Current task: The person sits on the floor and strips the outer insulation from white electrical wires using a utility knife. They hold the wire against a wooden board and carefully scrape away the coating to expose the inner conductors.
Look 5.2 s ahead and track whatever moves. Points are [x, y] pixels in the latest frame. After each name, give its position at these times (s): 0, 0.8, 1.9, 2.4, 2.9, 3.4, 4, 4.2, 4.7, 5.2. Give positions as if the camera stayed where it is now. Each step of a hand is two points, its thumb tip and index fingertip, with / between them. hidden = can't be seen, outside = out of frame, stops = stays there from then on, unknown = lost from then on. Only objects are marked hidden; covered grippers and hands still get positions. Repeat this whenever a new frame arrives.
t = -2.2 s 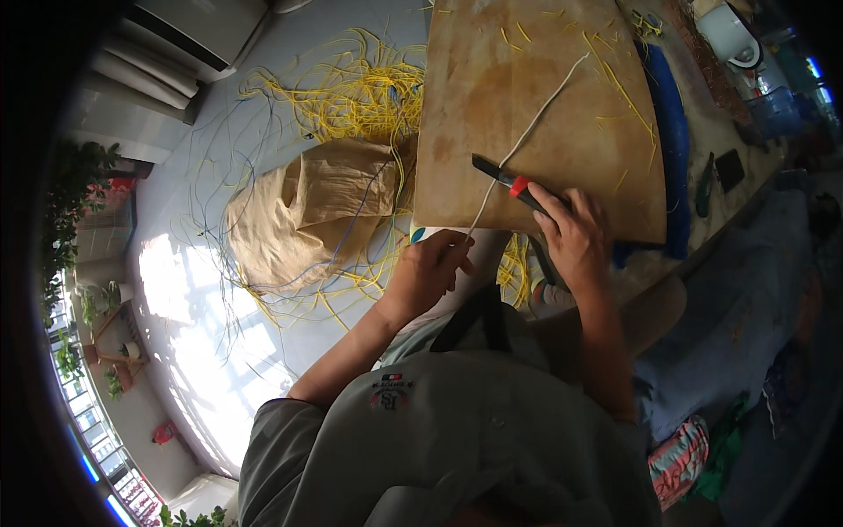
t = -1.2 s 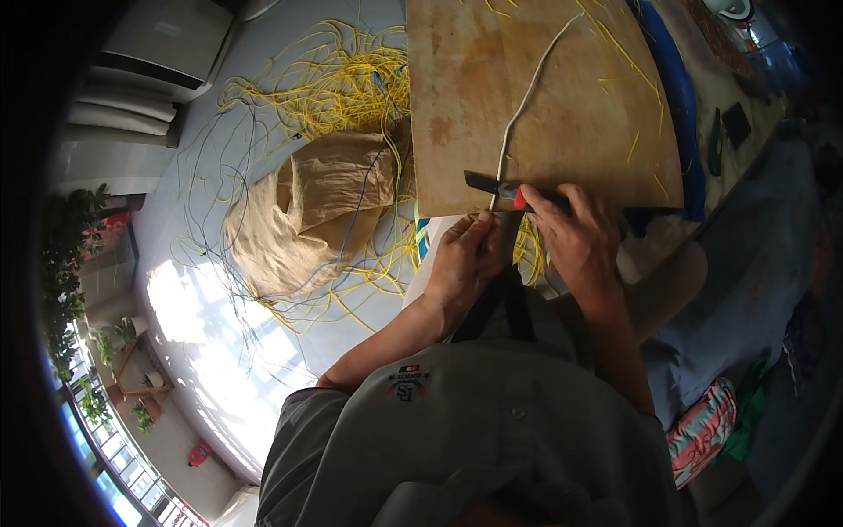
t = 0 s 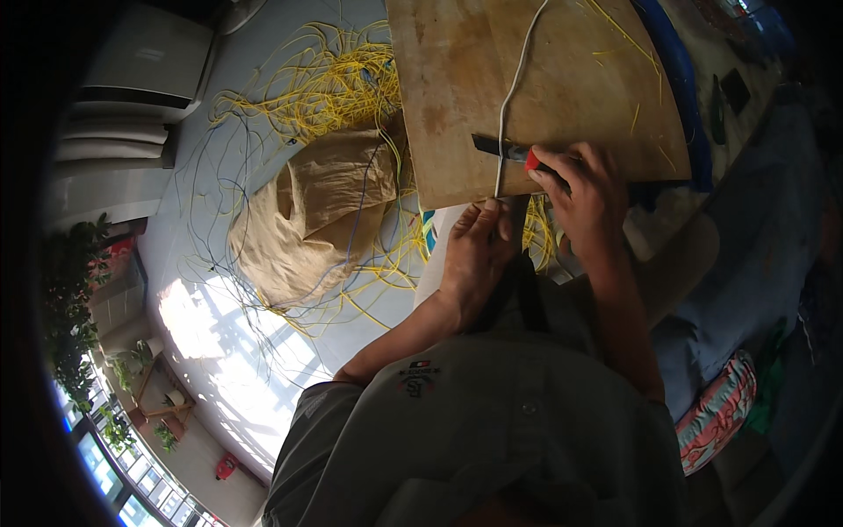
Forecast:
red and black utility knife: [532, 158] [540, 167] [534, 154] [570, 82] [549, 142] [545, 124] [549, 75] [550, 57] [555, 19] [555, 2]
white electrical wire: [512, 90] [518, 92] [516, 91] [530, 105] [523, 102] [525, 93] [524, 91] [527, 88] [532, 84] [534, 84]
left hand: [493, 202]/[504, 210] [501, 204]/[513, 213] [499, 204]/[511, 212] [512, 220]/[523, 229] [502, 214]/[514, 221] [503, 210]/[513, 222] [500, 203]/[510, 214] [502, 204]/[512, 214] [513, 209]/[520, 223] [516, 209]/[528, 218]
right hand: [538, 173]/[542, 152] [547, 180]/[554, 159] [536, 166]/[547, 149] [567, 92]/[581, 83] [553, 154]/[563, 135] [545, 135]/[559, 121] [550, 82]/[563, 77] [552, 63]/[565, 59] [556, 24]/[568, 21] [553, 6]/[564, 2]

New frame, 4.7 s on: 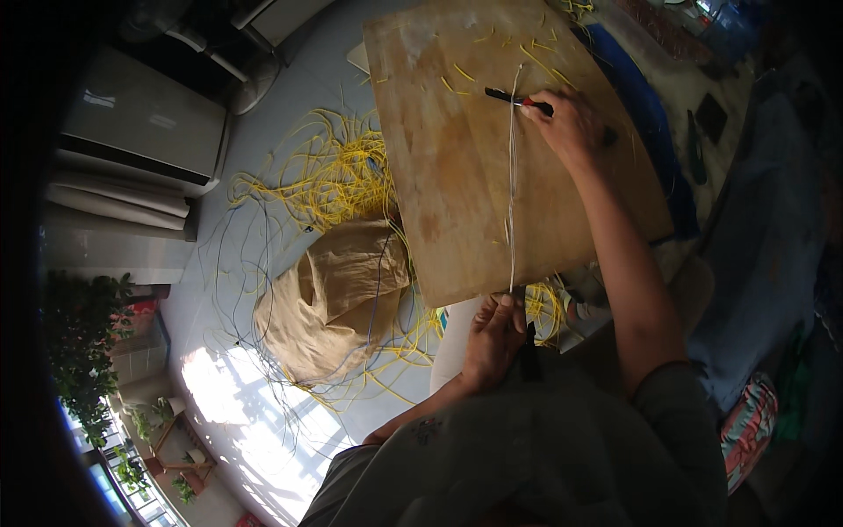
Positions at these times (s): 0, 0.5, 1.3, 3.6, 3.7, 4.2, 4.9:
red and black utility knife: [527, 103] [525, 83] [575, 92] [549, 167] [552, 161] [532, 171] [545, 141]
white electrical wire: [511, 178] [512, 178] [499, 182] [508, 199] [517, 193] [468, 245] [482, 256]
left hand: [506, 296]/[513, 308] [509, 296]/[520, 303] [500, 293]/[509, 299] [496, 288]/[506, 294] [490, 299]/[499, 306] [433, 367]/[442, 376] [425, 393]/[433, 398]
right hand: [528, 108]/[539, 101] [524, 88]/[534, 81] [563, 96]/[575, 91] [547, 165]/[557, 153] [552, 168]/[562, 157] [533, 180]/[542, 165] [545, 148]/[553, 134]

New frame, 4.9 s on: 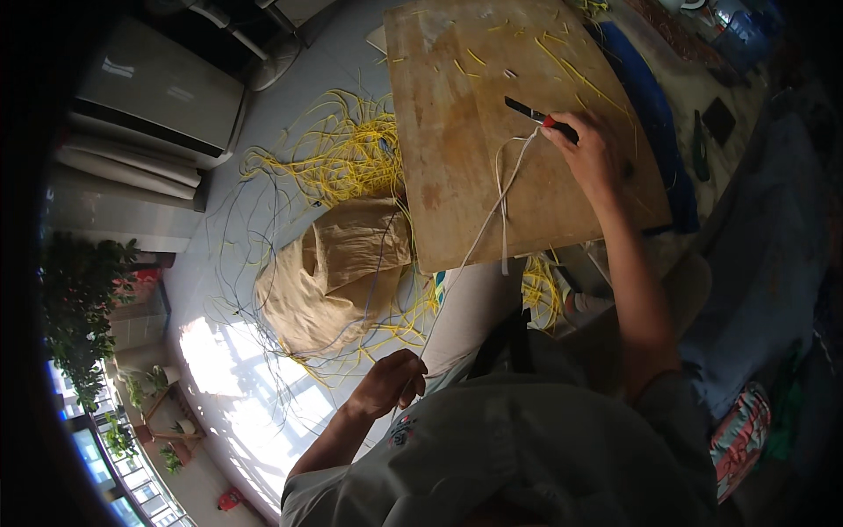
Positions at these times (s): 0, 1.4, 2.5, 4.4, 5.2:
red and black utility knife: [549, 123] [554, 151] [546, 166] stops
white electrical wire: [482, 231] [519, 148] [520, 158] [526, 155] [523, 151]
left hand: [414, 362]/[422, 368] [504, 177]/[515, 150] [508, 180]/[509, 176] [517, 172]/[519, 167] [517, 169]/[517, 162]
right hand: [549, 129]/[558, 117] [557, 161]/[562, 145] [551, 172]/[557, 164] stops

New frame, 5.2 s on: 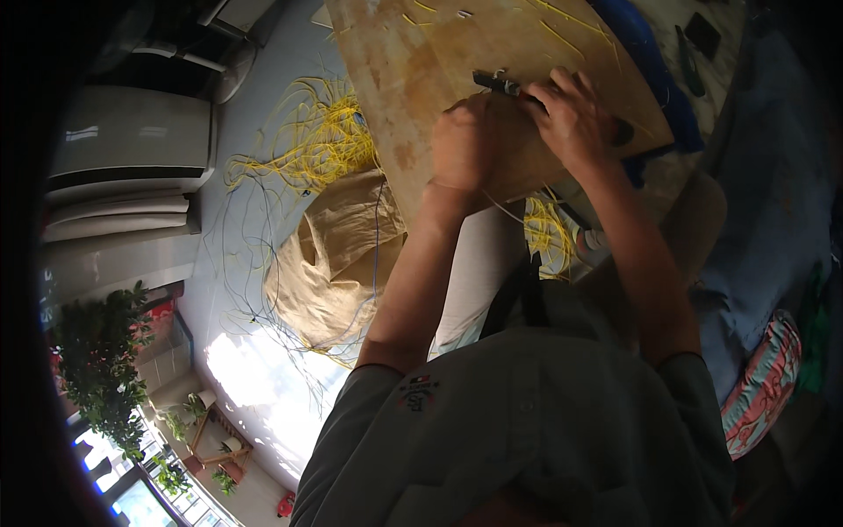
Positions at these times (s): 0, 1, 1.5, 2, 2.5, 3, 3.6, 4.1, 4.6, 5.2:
red and black utility knife: [529, 99] [526, 97] [522, 67] [535, 105] [535, 107] [539, 107] [536, 106] [536, 105] [559, 109] [556, 120]
white electrical wire: [495, 90] [493, 94] [508, 98] [505, 100] [504, 99] [505, 100] [506, 98] [505, 99] [527, 112] [525, 115]
left hand: [492, 109]/[491, 103] [492, 110]/[493, 105] [498, 124]/[501, 113] [499, 122]/[501, 113] [500, 122]/[502, 112] [498, 122]/[501, 113] [499, 123]/[501, 114] [500, 124]/[502, 114] [522, 139]/[525, 129] [520, 139]/[523, 131]
right hand: [530, 101]/[530, 91] [531, 100]/[533, 89] [527, 72]/[533, 65] [541, 111]/[543, 98] [538, 111]/[543, 101] [542, 113]/[547, 103] [540, 111]/[545, 101] [539, 107]/[544, 98] [560, 115]/[565, 104] [562, 125]/[566, 115]

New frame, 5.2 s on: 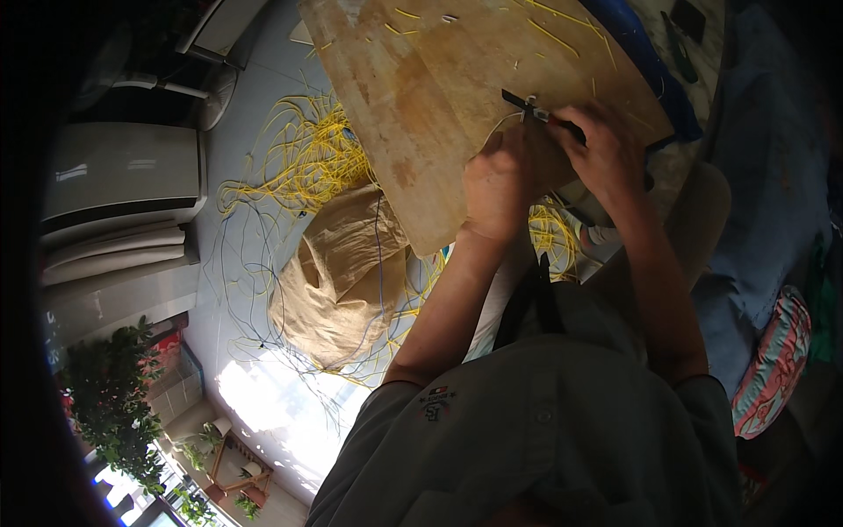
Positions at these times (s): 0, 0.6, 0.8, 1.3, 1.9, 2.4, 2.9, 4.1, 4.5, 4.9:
red and black utility knife: [555, 121] [547, 111] [542, 108] [564, 86] [558, 127] [549, 123] [544, 110] [592, 70] stops
white electrical wire: [523, 119] [524, 118] [523, 112] [527, 111] [524, 115] [523, 115] [520, 103] [486, 121] [469, 134] [464, 145]
left hand: [520, 145]/[521, 135] [525, 145]/[524, 139] [528, 141]/[524, 140] [526, 141]/[525, 137] [523, 140]/[522, 134] [526, 143]/[524, 139] [533, 131]/[531, 126] [487, 143]/[475, 140] [471, 150]/[457, 153] [470, 164]/[453, 166]
right hand: [561, 126]/[565, 116] [549, 118]/[555, 111] [547, 115]/[552, 108] [562, 95]/[569, 85] [563, 134]/[565, 120] [558, 130]/[558, 117] [560, 118]/[549, 101] [488, 109]/[481, 112] [475, 123]/[470, 126] [468, 139]/[466, 144]

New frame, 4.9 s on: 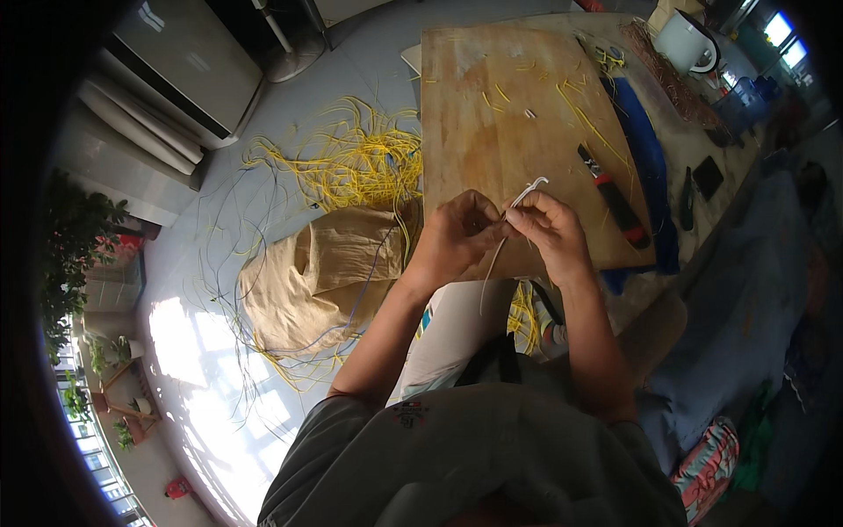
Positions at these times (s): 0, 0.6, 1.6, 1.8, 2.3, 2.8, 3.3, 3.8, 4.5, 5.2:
white electrical wire: [507, 211] [486, 224] [483, 227] [472, 217] [483, 210] [470, 221] [346, 236] [323, 239] [394, 180] [408, 181]
left hand: [506, 226]/[492, 222] [471, 238]/[469, 235] [469, 246]/[472, 242] [461, 238]/[465, 238] [471, 230]/[484, 239] [395, 242]/[413, 245] [328, 153]/[359, 134] [237, 78]/[250, 49] [421, 82]/[443, 69] [364, 231]/[382, 220]
right hand: [512, 208]/[508, 211] [486, 229]/[490, 231] [480, 234]/[480, 238] [476, 220]/[482, 222] [496, 186]/[488, 179] [503, 152]/[497, 147] [428, 174]/[417, 165] [361, 245]/[355, 263] [394, 200]/[389, 196] [452, 119]/[451, 127]

